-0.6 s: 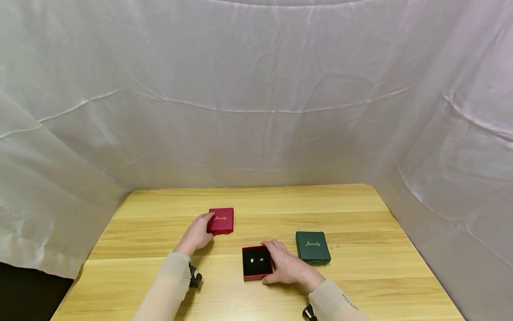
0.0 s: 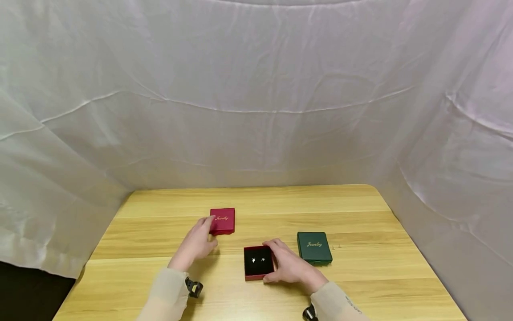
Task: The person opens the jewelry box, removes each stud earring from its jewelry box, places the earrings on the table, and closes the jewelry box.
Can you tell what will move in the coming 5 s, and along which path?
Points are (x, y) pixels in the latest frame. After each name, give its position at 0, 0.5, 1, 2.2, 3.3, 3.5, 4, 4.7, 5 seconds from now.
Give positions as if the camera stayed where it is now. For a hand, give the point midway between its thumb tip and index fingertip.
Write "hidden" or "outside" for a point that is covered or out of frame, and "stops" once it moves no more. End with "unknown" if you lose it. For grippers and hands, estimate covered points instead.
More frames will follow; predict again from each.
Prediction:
small star stud earring: (254, 260) (254, 260) (254, 260) (254, 260) (253, 260) (253, 260) (247, 258) (206, 257) (201, 257)
left hand: (217, 227) (240, 248) (251, 257) (253, 262) (255, 261) (254, 262) (248, 258) (207, 258) (201, 257)

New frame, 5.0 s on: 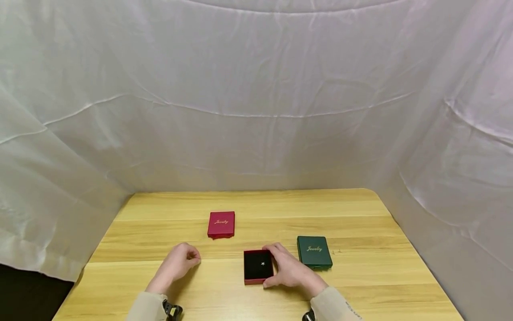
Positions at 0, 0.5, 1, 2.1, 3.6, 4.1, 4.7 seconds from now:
left hand: (201, 261) (199, 260) (202, 258) (256, 257) (264, 264) stops

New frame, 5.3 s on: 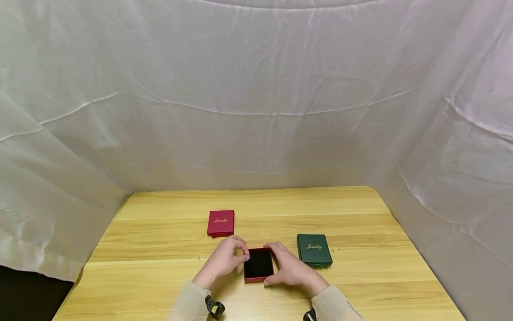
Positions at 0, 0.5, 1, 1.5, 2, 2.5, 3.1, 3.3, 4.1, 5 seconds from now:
small star stud earring: (248, 257) (228, 254) (199, 253) (190, 259) stops
left hand: (250, 258) (229, 254) (199, 253) (190, 258) (194, 259) (194, 259) (194, 246) (198, 236) (216, 224) (219, 228)

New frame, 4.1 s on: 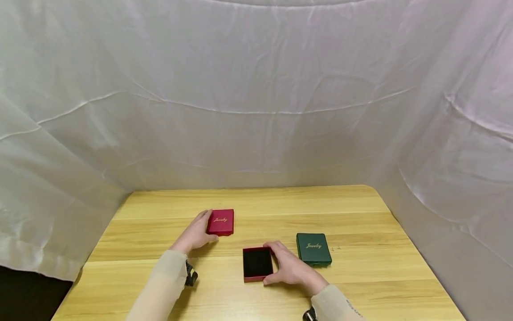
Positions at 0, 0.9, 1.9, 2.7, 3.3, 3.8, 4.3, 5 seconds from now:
red jewelry box lid with gold lettering: (220, 221) (221, 225) (230, 232) (249, 248) (255, 253) (258, 258) stops
left hand: (216, 223) (219, 227) (227, 234) (246, 249) (248, 255) (251, 260) stops
right hand: (264, 262) (264, 262) (264, 259) (259, 246) (264, 251) (266, 256) stops

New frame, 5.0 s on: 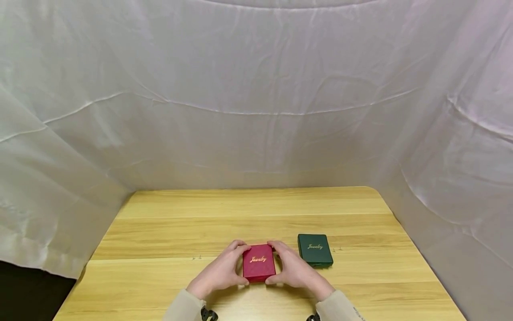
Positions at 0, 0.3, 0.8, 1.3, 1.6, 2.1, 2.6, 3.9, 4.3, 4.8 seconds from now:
red jewelry box lid with gold lettering: (258, 260) (258, 261) (258, 262) (258, 263) (258, 263) (257, 263) (240, 261) (218, 250) stops
red jewelry box base with black insert: (258, 281) (258, 281) (258, 281) (258, 282) (258, 282) (257, 283) (240, 280) (216, 268) stops
left hand: (252, 263) (252, 264) (252, 264) (253, 265) (252, 265) (249, 265) (232, 260) (210, 251) (210, 251) (210, 244)
right hand: (267, 260) (267, 261) (267, 262) (267, 264) (268, 263) (266, 262) (250, 260) (228, 250) stops

